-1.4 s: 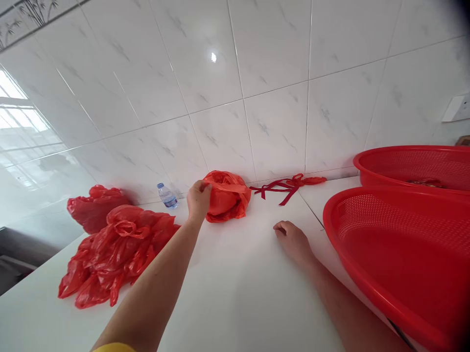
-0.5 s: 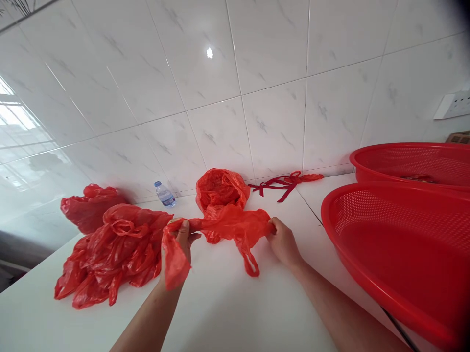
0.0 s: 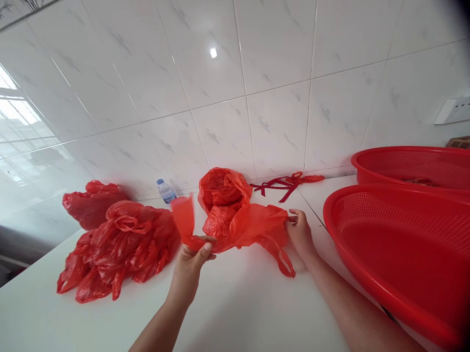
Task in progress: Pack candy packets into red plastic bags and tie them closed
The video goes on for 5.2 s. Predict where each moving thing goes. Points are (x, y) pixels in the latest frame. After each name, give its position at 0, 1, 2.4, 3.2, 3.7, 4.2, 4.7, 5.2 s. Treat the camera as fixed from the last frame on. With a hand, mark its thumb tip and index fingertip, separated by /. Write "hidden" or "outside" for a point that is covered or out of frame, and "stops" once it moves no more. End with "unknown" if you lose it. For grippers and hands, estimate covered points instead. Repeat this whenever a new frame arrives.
red plastic bag: (250, 227) (258, 250) (247, 254) (251, 263) (261, 278) (252, 261) (259, 253) (255, 245)
left hand: (210, 242)/(211, 241) (234, 263)/(225, 270) (185, 253)/(172, 244) (247, 285)/(258, 257) (238, 305)/(267, 291) (247, 279)/(250, 254) (246, 258)/(246, 247) (249, 267)/(253, 262)
right hand: (285, 219)/(289, 212) (274, 228)/(275, 225) (278, 217)/(272, 222) (269, 228)/(270, 222) (263, 244)/(262, 230) (261, 262)/(257, 236) (271, 264)/(266, 231) (270, 233)/(271, 223)

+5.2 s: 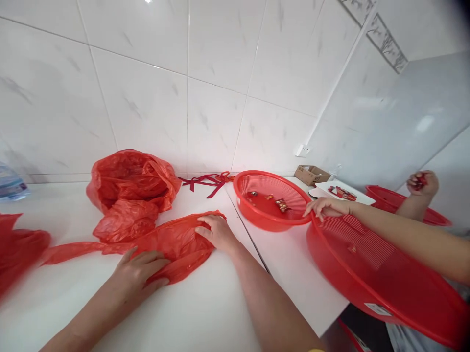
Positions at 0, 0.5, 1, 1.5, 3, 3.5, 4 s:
red plastic colander: (272, 199) (272, 199) (268, 221) (277, 229) (297, 254) (292, 254) (292, 254)
left hand: (166, 273)/(172, 266) (166, 272)/(173, 265) (167, 272)/(173, 265) (166, 272)/(172, 266) (138, 249)/(138, 243) (128, 247)/(114, 261) (135, 260)/(127, 256)
right hand: (196, 231)/(197, 220) (212, 234)/(207, 223) (269, 276)/(255, 262) (270, 302)/(254, 272) (287, 290)/(273, 257) unknown

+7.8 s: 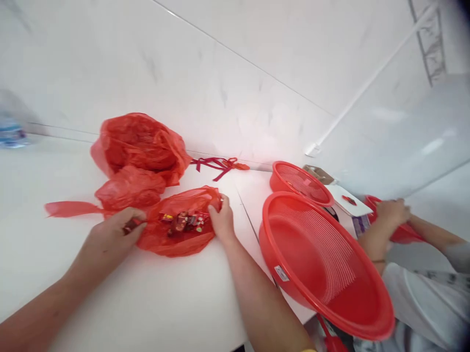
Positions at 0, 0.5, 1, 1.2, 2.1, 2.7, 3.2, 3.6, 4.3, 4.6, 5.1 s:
red plastic bag: (180, 224) (182, 217) (186, 219) (187, 219) (184, 230) (189, 209) (198, 212) (191, 212) (200, 211) (198, 209) (193, 215)
handful of candy packets: (185, 223) (180, 220) (179, 231) (179, 229) (183, 228) (178, 215) (196, 225) (189, 225) (196, 226) hidden hidden
left hand: (142, 226)/(144, 222) (130, 213)/(126, 209) (128, 220)/(131, 218) (144, 217)/(135, 197) (137, 238)/(125, 246) (134, 183)/(126, 173) (102, 155)/(82, 132) (153, 243)/(149, 226) (181, 216)/(169, 227) (160, 194)/(147, 198) (156, 253)/(151, 214)
right hand: (213, 207)/(218, 195) (229, 202)/(229, 201) (232, 202)/(236, 196) (230, 203)/(237, 196) (231, 203)/(232, 203) (241, 198)/(240, 196) (251, 194)/(247, 196) (252, 193)/(243, 191) (252, 193)/(243, 191) (254, 193)/(248, 193) (248, 195)/(241, 187)

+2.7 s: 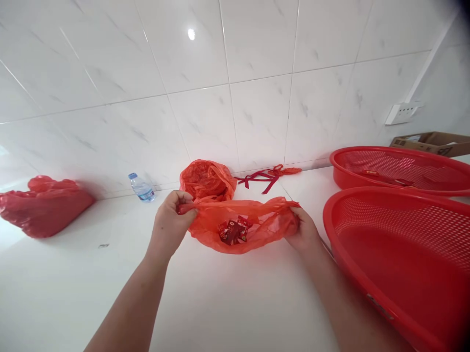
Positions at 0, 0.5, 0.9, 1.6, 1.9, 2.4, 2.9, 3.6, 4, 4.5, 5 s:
red plastic bag: (239, 225) (245, 227) (244, 226) (249, 225) (245, 224) (246, 230) (249, 230) (243, 247) (250, 256) (251, 264) (244, 269)
handful of candy packets: (234, 231) (249, 239) (246, 239) (251, 239) hidden hidden hidden hidden hidden hidden hidden
left hand: (198, 210)/(193, 205) (178, 198)/(169, 188) (220, 254)/(216, 241) (233, 231)/(227, 241) (212, 216)/(206, 220) (221, 262)/(215, 232) (233, 217)/(233, 211) (209, 224)/(217, 219) (226, 232)/(220, 239) (229, 226)/(231, 240) (231, 226)/(228, 234)
right hand: (288, 207)/(287, 205) (300, 200)/(296, 203) (301, 199)/(290, 199) (300, 199)/(289, 199) (303, 198)/(296, 200) (295, 202)/(288, 195) (296, 201)/(290, 195) (279, 208)/(271, 209) (269, 211)/(269, 219) (240, 242)/(243, 241) (247, 233)/(232, 245)

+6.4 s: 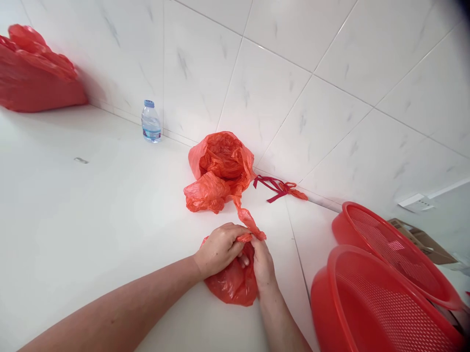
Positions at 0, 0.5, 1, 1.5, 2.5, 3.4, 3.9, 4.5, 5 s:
red plastic bag: (234, 274) (232, 275) (233, 267) (233, 266) (242, 269) (259, 260) (257, 268) (266, 271) (198, 243)
left hand: (244, 240)/(257, 247) (243, 237)/(252, 246) (235, 229)/(244, 233) (236, 232)/(245, 232) (237, 240)/(245, 244) (267, 309)/(270, 325) (277, 349)/outside (267, 307)/(274, 258) (189, 232)/(200, 226)
right hand: (249, 233)/(245, 248) (247, 235)/(242, 247) (264, 232)/(240, 244) (241, 245)/(243, 236) (261, 238)/(255, 230) (271, 231)/(274, 229) (267, 231)/(271, 229) (278, 225)/(271, 228) (277, 224)/(268, 227)

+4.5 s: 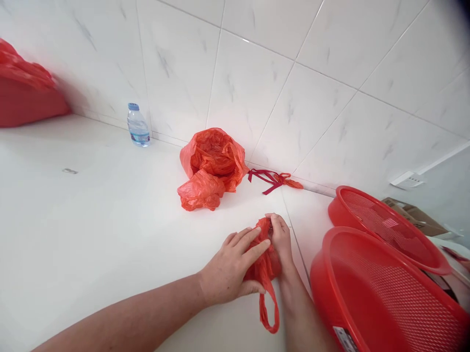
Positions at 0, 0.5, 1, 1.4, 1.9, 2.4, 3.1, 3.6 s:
red plastic bag: (264, 259) (193, 239) (53, 190) stops
red plastic bag: (201, 192) (201, 192) (201, 192) (206, 190) (235, 227) (242, 217) (239, 212) (235, 217)
left hand: (267, 292)/(271, 245) (184, 229)/(193, 222) (117, 190)/(109, 168) (195, 195)/(192, 179) (214, 233)/(219, 242) (206, 219)/(212, 207) (225, 249)/(237, 246) (206, 215)/(206, 204)
right hand: (273, 214)/(267, 218) (273, 214)/(265, 218) (268, 215)/(262, 219) (266, 216)/(261, 223) (245, 225)/(242, 219) (279, 216)/(276, 217) (244, 222)/(252, 211) (276, 217)/(272, 216)

